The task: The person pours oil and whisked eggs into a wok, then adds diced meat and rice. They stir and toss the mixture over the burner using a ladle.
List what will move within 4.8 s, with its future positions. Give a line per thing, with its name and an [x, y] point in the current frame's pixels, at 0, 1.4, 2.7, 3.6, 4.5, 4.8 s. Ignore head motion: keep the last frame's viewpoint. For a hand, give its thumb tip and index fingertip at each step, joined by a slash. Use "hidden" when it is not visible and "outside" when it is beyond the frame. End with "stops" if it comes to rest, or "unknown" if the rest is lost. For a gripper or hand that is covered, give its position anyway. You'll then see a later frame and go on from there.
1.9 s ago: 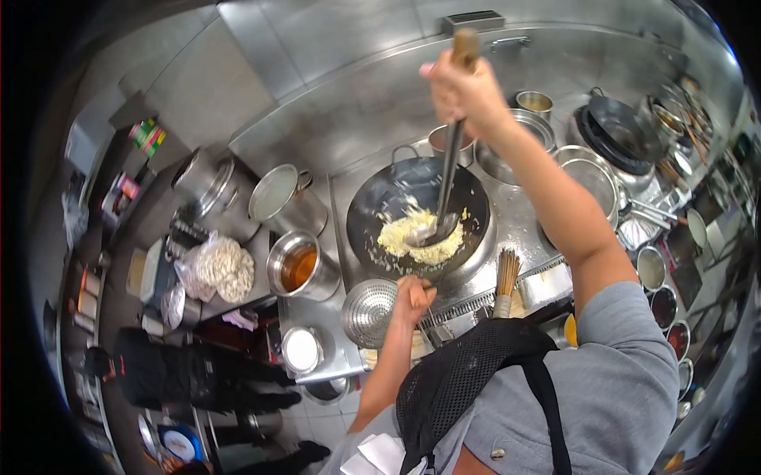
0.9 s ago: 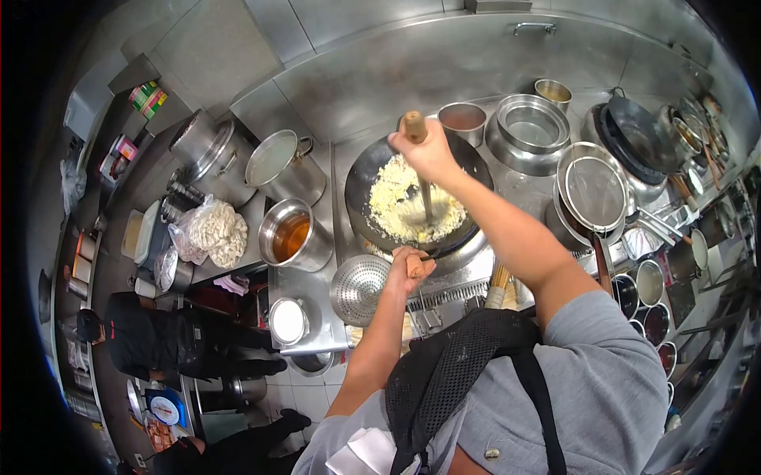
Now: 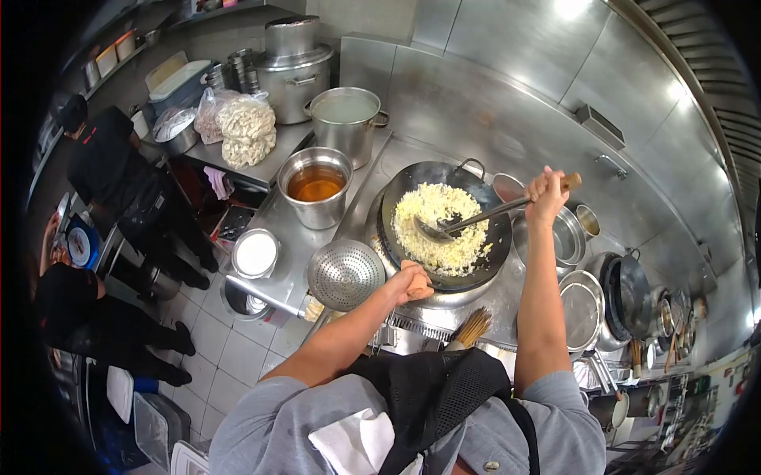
black wok: [446, 226] [448, 223] [446, 251] [453, 239] [458, 241] [450, 246]
metal ladle with wooden handle: [493, 213] [495, 204] [549, 214] [520, 236] [493, 234] [547, 235]
small orange cloth: [419, 284] [417, 285] [401, 332] [411, 307] [414, 300] [400, 320]
left hand: [423, 266]/[426, 273] [423, 270]/[422, 272] [410, 318]/[409, 318] [419, 291]/[416, 288] [426, 280]/[425, 280] [408, 304]/[408, 303]
right hand: [552, 167]/[554, 184] [508, 161]/[516, 174] [587, 141]/[592, 166] [540, 165]/[547, 183] [513, 173]/[516, 190] [566, 152]/[575, 173]

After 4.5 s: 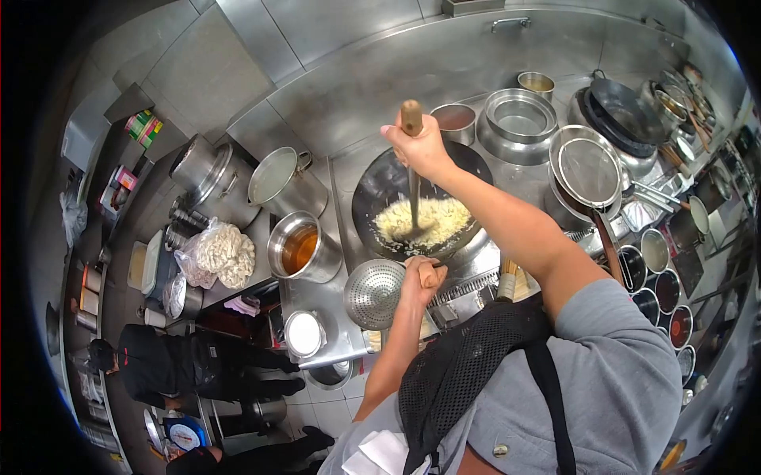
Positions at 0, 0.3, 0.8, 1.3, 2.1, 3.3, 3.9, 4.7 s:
black wok: [422, 202] [421, 210] [419, 201] [420, 199] [412, 190] [408, 193] [408, 194] [420, 215]
metal ladle with wooden handle: [414, 185] [440, 152] [420, 179] [406, 177] [405, 147] [401, 168] [426, 116] [410, 143]
small orange cloth: [428, 275] [432, 299] [426, 275] [433, 277] [426, 260] [426, 257] [426, 259] [442, 302]
left hand: [423, 253]/[424, 254] [427, 282]/[428, 281] [420, 254]/[422, 255] [429, 259]/[423, 259] [420, 242]/[419, 243] [418, 240]/[422, 243] [419, 242]/[424, 245] [438, 288]/[439, 287]
right hand: [384, 127]/[399, 136] [387, 75]/[412, 81] [377, 122]/[391, 130] [387, 130]/[402, 137] [385, 97]/[405, 103] [370, 124]/[386, 127] [432, 44]/[446, 53] [397, 81]/[410, 86]

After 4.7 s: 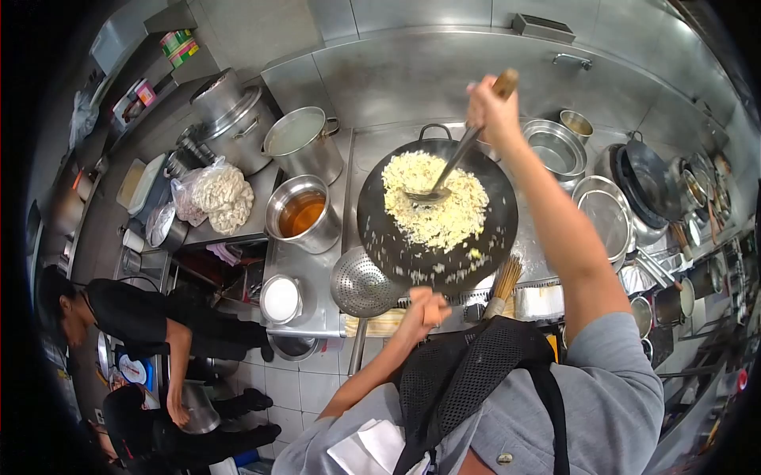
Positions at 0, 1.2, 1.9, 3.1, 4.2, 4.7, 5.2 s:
black wok: [436, 217] [432, 207] [435, 208] [436, 194] stops
metal ladle with wooden handle: [463, 147] [462, 161] [473, 152] [461, 154] [462, 241] [482, 224] [453, 202]
small orange cloth: [433, 309] [424, 294] [424, 288] [425, 262] [390, 326] [452, 289] [461, 287]
left hand: [433, 295]/[434, 293] [424, 278]/[424, 276] [424, 266]/[423, 265] [425, 244]/[426, 247] [396, 317]/[393, 310] [460, 299]/[452, 275] [465, 290]/[459, 276]
right hand: [470, 82]/[482, 92] [463, 100]/[473, 112] [460, 65]/[485, 81] [431, 103]/[444, 109] [514, 268]/[495, 282] [512, 268]/[511, 253] [481, 229]/[475, 217]

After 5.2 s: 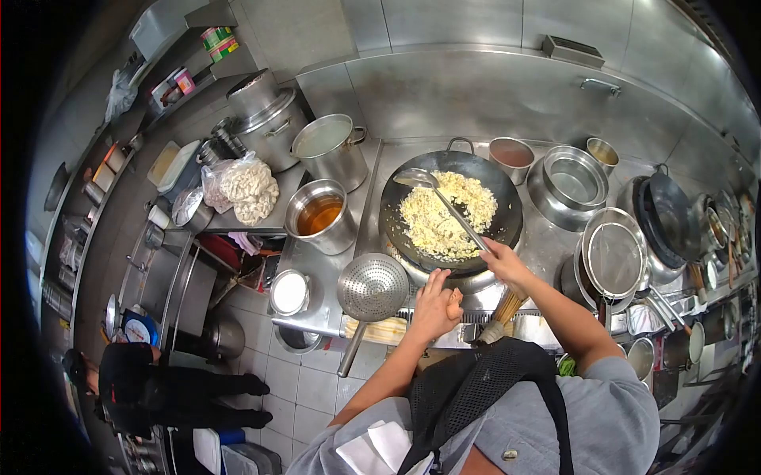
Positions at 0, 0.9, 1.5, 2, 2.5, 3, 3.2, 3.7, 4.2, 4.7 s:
black wok: [451, 213] [451, 213] [451, 213] [451, 213] [450, 212] [450, 213] [446, 230] [449, 226] [440, 242] [439, 232]
metal ladle with wooden handle: [461, 221] [570, 247] [458, 245] [493, 256] [480, 218] [469, 194] [472, 175] [477, 185] [479, 164] [482, 163]
small orange cloth: [454, 305] [452, 303] [409, 321] [419, 305] [429, 278] [432, 280] [426, 315] [424, 303] [416, 339] [415, 322]
left hand: [459, 308]/[454, 294] [459, 313]/[455, 296] [412, 310]/[416, 307] [421, 290]/[423, 285] [430, 253]/[432, 258] [435, 263]/[438, 265] [430, 294]/[429, 292] [423, 283]/[423, 283] [421, 315]/[424, 315] [417, 303]/[418, 299]
right hand: [482, 251]/[480, 238] [618, 274]/[610, 253] [475, 280]/[477, 265] [521, 279]/[509, 278] [493, 202]/[506, 204] [464, 138]/[480, 158] [460, 77]/[486, 100] [462, 65]/[488, 86] [477, 68]/[496, 89] [475, 64]/[490, 86]

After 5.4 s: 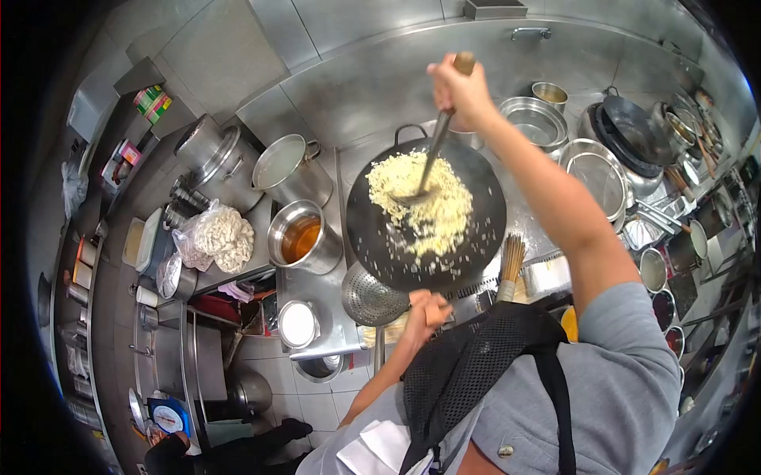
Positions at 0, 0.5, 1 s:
left hand: [431, 291]/[433, 290] [429, 294]/[428, 293] [426, 278]/[427, 275]
right hand: [431, 66]/[445, 77] [412, 45]/[432, 56] [407, 60]/[428, 69]

